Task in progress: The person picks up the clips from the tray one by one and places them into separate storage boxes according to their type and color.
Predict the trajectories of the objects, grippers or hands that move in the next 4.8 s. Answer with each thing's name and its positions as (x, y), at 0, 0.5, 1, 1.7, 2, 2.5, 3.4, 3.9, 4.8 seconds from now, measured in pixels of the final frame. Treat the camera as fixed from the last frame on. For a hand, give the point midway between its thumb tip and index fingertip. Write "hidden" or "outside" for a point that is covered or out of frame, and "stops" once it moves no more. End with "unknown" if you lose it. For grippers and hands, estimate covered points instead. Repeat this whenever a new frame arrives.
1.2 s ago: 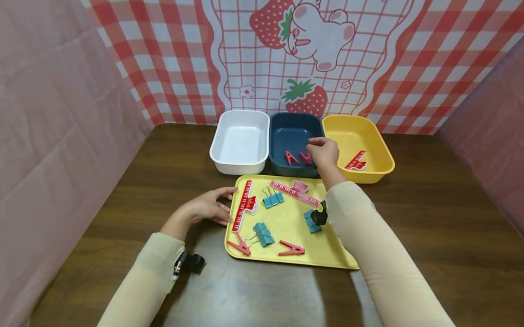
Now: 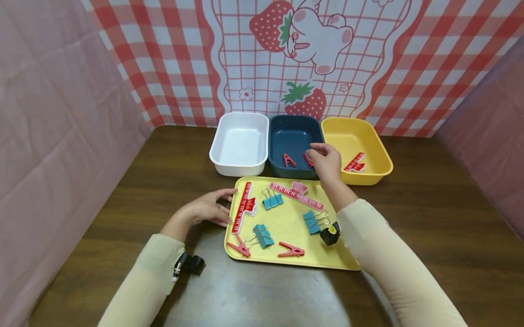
long red piano-pattern clip: (297, 195) (297, 195) (297, 195) (297, 195) (297, 195) (297, 195) (297, 195) (299, 194) (310, 189)
right hand: (313, 147) (316, 155) (315, 164) (312, 176) (310, 180) (308, 187) (308, 186) (310, 185) (323, 179)

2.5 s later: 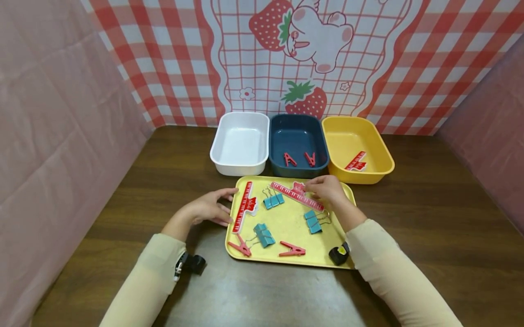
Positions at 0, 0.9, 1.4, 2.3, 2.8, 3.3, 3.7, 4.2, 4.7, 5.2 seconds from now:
long red piano-pattern clip: (298, 194) (298, 194) (300, 193) (311, 188) (320, 185) (327, 179) (334, 176) (341, 170) (350, 163) (354, 157)
right hand: (309, 187) (309, 186) (311, 184) (323, 179) (335, 176) (343, 173) (350, 169) (357, 165) (365, 160) (369, 154)

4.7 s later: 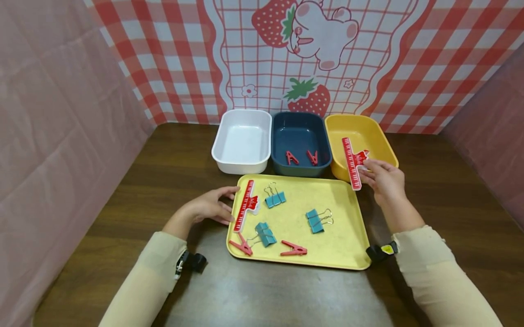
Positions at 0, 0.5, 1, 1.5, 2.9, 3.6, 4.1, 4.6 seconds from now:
long red piano-pattern clip: (353, 163) (358, 157) (361, 150) (363, 148) (349, 151) stops
right hand: (368, 159) (373, 153) (375, 149) (377, 145) (385, 140) (383, 145) (383, 150) (380, 154)

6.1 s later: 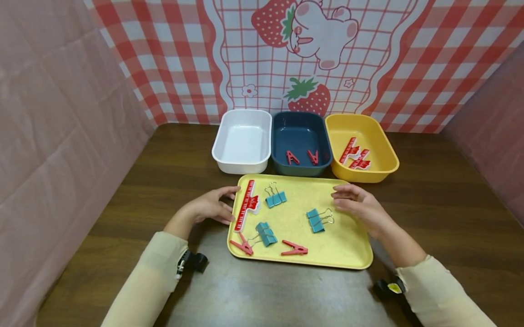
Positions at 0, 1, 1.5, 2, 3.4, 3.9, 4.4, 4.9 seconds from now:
teal binder clip: (316, 220) (316, 220) (314, 218) (314, 212) (308, 192) (303, 183) (296, 172) (288, 167)
right hand: (337, 194) (321, 222) (319, 221) (319, 214) (313, 194) (308, 184) (301, 174) (294, 168)

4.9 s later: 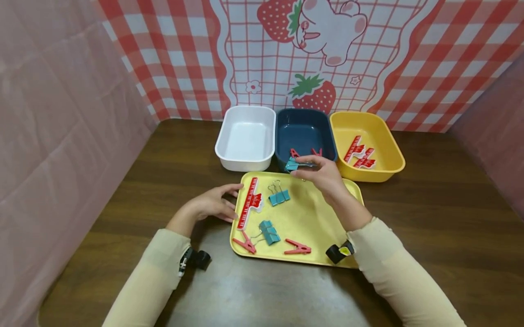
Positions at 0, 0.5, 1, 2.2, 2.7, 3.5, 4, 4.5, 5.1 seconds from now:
teal binder clip: (292, 165) (283, 163) (275, 157) (262, 144) (259, 139) (255, 138) (255, 146) stops
right hand: (299, 167) (289, 164) (280, 158) (266, 145) (264, 139) (263, 134) (267, 134) (272, 137) (274, 143)

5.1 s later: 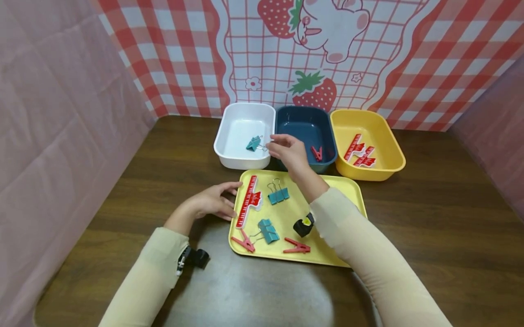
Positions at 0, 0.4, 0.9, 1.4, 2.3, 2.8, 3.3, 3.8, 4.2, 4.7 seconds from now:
teal binder clip: (278, 195) (278, 195) (278, 195) (278, 195) (278, 195) (278, 196) (277, 192) (273, 187) (269, 183) (267, 175)
right hand: (274, 141) (275, 148) (276, 156) (278, 165) (276, 187) (279, 192) (280, 189) (278, 183) (274, 178) (270, 171)

